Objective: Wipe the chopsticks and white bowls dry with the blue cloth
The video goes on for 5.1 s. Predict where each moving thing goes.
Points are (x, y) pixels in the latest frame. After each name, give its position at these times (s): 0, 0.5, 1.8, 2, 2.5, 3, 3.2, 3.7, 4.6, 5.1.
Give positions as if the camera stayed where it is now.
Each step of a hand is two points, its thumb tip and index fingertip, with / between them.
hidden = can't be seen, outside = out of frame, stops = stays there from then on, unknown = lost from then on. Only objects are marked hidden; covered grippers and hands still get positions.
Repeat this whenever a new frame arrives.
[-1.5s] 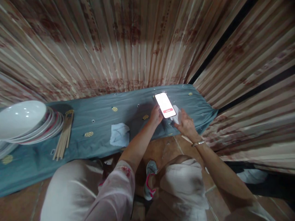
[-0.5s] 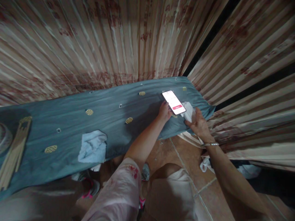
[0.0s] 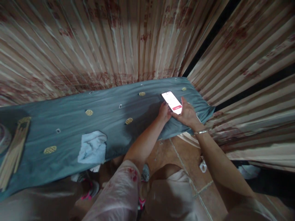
smartphone: (172, 103) (170, 103) (168, 102) (168, 103) (168, 102) (167, 103) (167, 103) (167, 102) (168, 107) (168, 107)
white power bank: (189, 109) (188, 108) (192, 108) (193, 105) (198, 107) stops
blue cloth: (92, 147) (92, 147) (92, 147) (92, 147) (92, 147) (92, 147) (92, 147) (92, 147) (95, 150) (99, 148)
left hand: (169, 103)/(169, 100) (168, 106)/(168, 102) (165, 104)/(165, 100) (166, 105)/(166, 101) (167, 105)/(166, 100) (169, 108)/(168, 101) (169, 108)/(168, 105) (158, 123)/(158, 116) (71, 178)/(79, 176) (31, 161)/(34, 156)
right hand: (171, 112)/(182, 97) (172, 114)/(179, 97) (198, 114)/(199, 100) (198, 111)/(196, 97) (171, 111)/(176, 96) (170, 111)/(176, 97) (170, 112)/(176, 97) (168, 111)/(175, 99) (91, 139)/(90, 135) (82, 151)/(90, 146)

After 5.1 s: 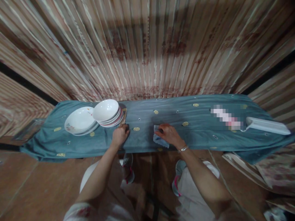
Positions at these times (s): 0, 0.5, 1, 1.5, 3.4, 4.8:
blue cloth: (160, 136) (159, 136) (160, 136) (167, 124) (168, 119) hidden
wooden chopstick: hidden hidden (135, 124) (153, 120) (166, 123) (163, 120)
left hand: (128, 130)/(128, 128) (124, 130)/(123, 128) (131, 133)/(132, 133) (156, 131)/(155, 133) (162, 132)/(160, 135) (160, 129)/(160, 134)
right hand: (155, 133)/(159, 132) (155, 133)/(158, 132) (161, 136)/(160, 127) (174, 115)/(173, 118) (170, 112)/(170, 116) unknown

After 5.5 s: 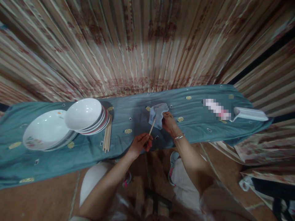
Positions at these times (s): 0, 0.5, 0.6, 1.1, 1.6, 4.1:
blue cloth: (158, 115) (141, 123) (140, 123) (138, 129) (142, 137) (138, 126)
wooden chopstick: (153, 123) (141, 114) (140, 116) (133, 116) (130, 129) (136, 122)
left hand: (151, 134)/(152, 140) (141, 135)/(141, 135) (140, 136)/(139, 137) (130, 129)/(130, 133) (121, 121)/(121, 120) (130, 136)/(131, 137)
right hand: (158, 113)/(162, 116) (140, 125)/(142, 126) (138, 125)/(141, 126) (136, 131)/(136, 131) (143, 136)/(141, 136) (137, 119)/(139, 121)

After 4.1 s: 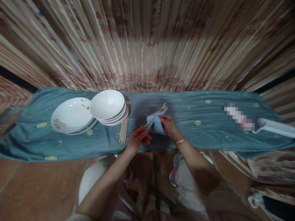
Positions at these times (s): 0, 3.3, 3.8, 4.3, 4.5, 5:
blue cloth: (156, 123) (157, 120) (158, 120) (161, 116) (157, 120) (154, 125)
wooden chopstick: (155, 118) (159, 117) (159, 117) (160, 119) (159, 117) (159, 113)
left hand: (149, 131)/(148, 132) (150, 131)/(151, 136) (152, 131)/(151, 135) (152, 131)/(152, 137) (152, 128)/(151, 135) (149, 125)/(149, 130)
right hand: (157, 115)/(157, 117) (159, 113)/(160, 116) (160, 112)/(161, 116) (167, 108)/(168, 111) (159, 114)/(160, 116) (153, 121)/(152, 125)

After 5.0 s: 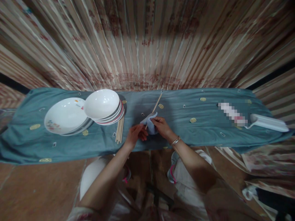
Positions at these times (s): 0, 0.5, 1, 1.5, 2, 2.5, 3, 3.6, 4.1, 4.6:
blue cloth: (150, 123) (147, 129) (151, 131) (150, 131) (143, 129) (140, 126) (149, 124) stops
wooden chopstick: (153, 111) (147, 113) (153, 115) (173, 109) (186, 115) stops
wooden chopstick: hidden hidden hidden hidden hidden hidden hidden hidden (136, 126) (150, 117)
left hand: (144, 123)/(145, 129) (147, 126)/(148, 123) (148, 128)/(151, 128) (146, 128)/(148, 129) (138, 124)/(140, 124) (135, 123)/(140, 122) (127, 131)/(130, 127) (124, 135)/(124, 131) (126, 134)/(127, 135) (147, 128)/(145, 130)
right hand: (149, 119)/(148, 124) (143, 129)/(142, 131) (149, 119)/(149, 120) (172, 103)/(171, 107) (183, 112)/(186, 111) (140, 130)/(142, 124) (153, 117)/(153, 120) (153, 119)/(152, 121) stops

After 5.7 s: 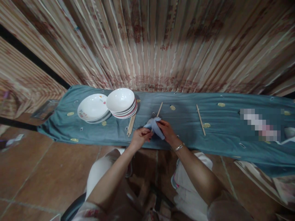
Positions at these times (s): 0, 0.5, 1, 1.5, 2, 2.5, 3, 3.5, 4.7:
blue cloth: (155, 127) (166, 119) (157, 124) (156, 124) (167, 117) (155, 124) (167, 116) (161, 120) (159, 124)
wooden chopstick: (157, 118) (161, 125) (158, 119) (158, 118) (161, 122) (157, 118) (161, 121) (160, 118) (163, 113)
left hand: (154, 133)/(151, 135) (157, 136)/(155, 140) (154, 131)/(154, 136) (155, 132)/(152, 135) (154, 133)/(154, 138) (153, 130)/(153, 134) (154, 132)/(154, 135) (153, 130)/(152, 133) (140, 138)/(138, 130)
right hand: (154, 122)/(153, 122) (168, 112)/(168, 114) (156, 119)/(155, 120) (157, 119)/(156, 120) (169, 111)/(169, 114) (156, 119)/(154, 120) (170, 110)/(169, 112) (162, 114)/(162, 116) (159, 119)/(159, 119)

